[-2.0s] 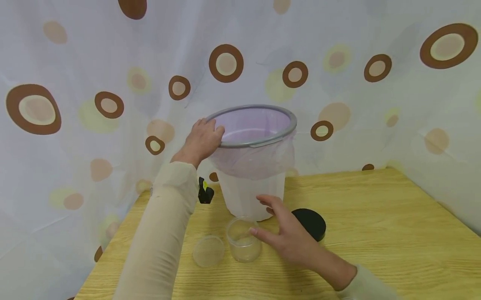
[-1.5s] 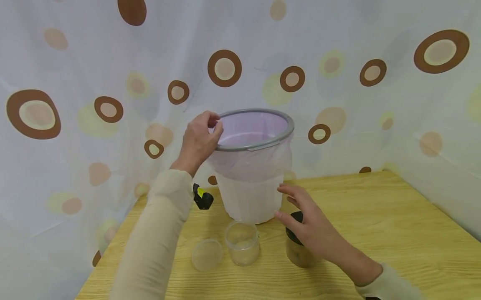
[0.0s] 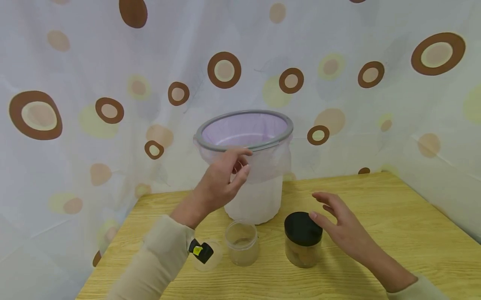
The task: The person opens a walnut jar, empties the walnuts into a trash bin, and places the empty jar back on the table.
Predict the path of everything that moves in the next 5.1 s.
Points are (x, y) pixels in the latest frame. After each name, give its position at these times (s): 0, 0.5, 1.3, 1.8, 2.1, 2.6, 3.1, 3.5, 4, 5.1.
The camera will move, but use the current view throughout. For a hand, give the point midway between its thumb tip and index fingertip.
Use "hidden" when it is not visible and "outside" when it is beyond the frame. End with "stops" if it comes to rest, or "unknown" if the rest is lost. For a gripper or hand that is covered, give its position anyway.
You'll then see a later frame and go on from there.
clear plastic walnut jar: (302, 247) (302, 247) (302, 247) (305, 247) (306, 247) (312, 245) (317, 239) (317, 234) (316, 230) (319, 227)
left hand: (255, 160) (279, 183) (303, 195) (313, 202) (314, 205) (316, 213) (318, 216) (315, 214) (309, 209) (317, 218)
right hand: (313, 201) (318, 206) (314, 220) (308, 227) (306, 229) (303, 232) (308, 227) (304, 225) (307, 221) (310, 220)

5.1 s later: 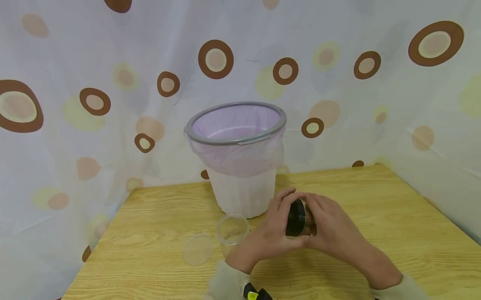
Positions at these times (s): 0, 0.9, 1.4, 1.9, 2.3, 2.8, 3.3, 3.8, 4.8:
clear plastic walnut jar: (310, 221) (310, 221) (311, 221) (311, 221) (311, 220) (309, 219) (307, 217) (307, 215) (311, 189)
black round jar lid: (295, 217) (293, 218) (292, 216) (293, 217) (291, 217) (289, 217) (286, 215) (284, 216) (289, 239)
left hand: (310, 212) (306, 212) (301, 207) (304, 212) (303, 211) (301, 208) (300, 204) (296, 208) (301, 237)
right hand: (302, 214) (302, 214) (302, 214) (304, 214) (302, 214) (301, 216) (303, 216) (308, 212) (315, 188)

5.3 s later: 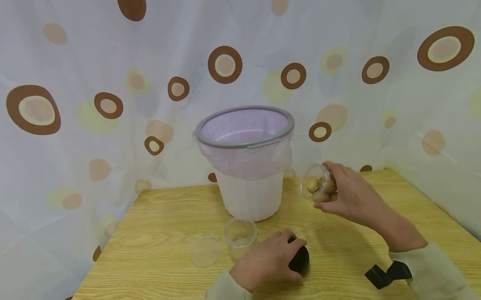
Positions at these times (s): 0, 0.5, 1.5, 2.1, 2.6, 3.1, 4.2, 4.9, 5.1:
clear plastic walnut jar: (319, 183) (318, 174) (317, 163) (314, 155) (317, 149) (315, 143) (302, 113) (288, 102) (285, 103)
left hand: (307, 258) (305, 266) (290, 204) (271, 172) (265, 159) (246, 140) (232, 118) stops
right hand: (321, 183) (320, 174) (319, 164) (317, 157) (318, 151) (318, 146) (305, 116) (294, 110) (292, 111)

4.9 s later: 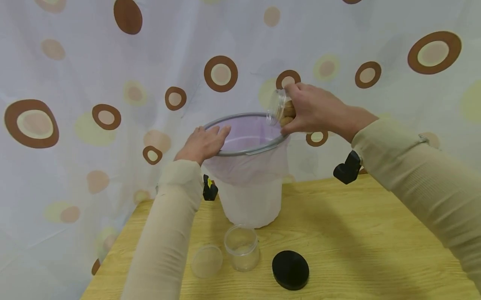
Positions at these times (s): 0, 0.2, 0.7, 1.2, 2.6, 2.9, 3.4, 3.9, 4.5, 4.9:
clear plastic walnut jar: (283, 109) (280, 110) (277, 111) (275, 109) (272, 112) (272, 114) (271, 114) (272, 113) (272, 115) (275, 112)
right hand: (290, 117) (288, 118) (288, 113) (285, 112) (279, 110) (277, 107) (277, 106) (280, 105) (279, 110) (282, 111)

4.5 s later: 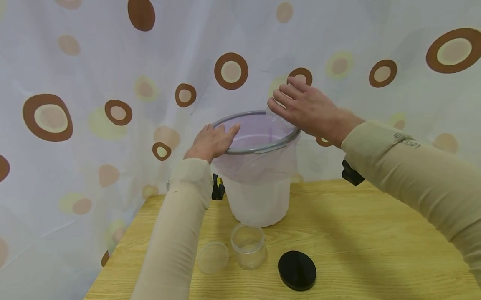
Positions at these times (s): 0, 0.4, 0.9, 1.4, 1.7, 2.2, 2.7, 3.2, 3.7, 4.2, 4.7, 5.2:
clear plastic walnut jar: (283, 113) (285, 110) (296, 107) (307, 110) (316, 119) (324, 143) (325, 165) (324, 187) (321, 203) (318, 214) (323, 219) (323, 218)
right hand: (290, 108) (293, 109) (302, 110) (308, 117) (317, 122) (323, 145) (325, 162) (324, 180) (322, 195) (320, 205) (323, 208) (324, 211)

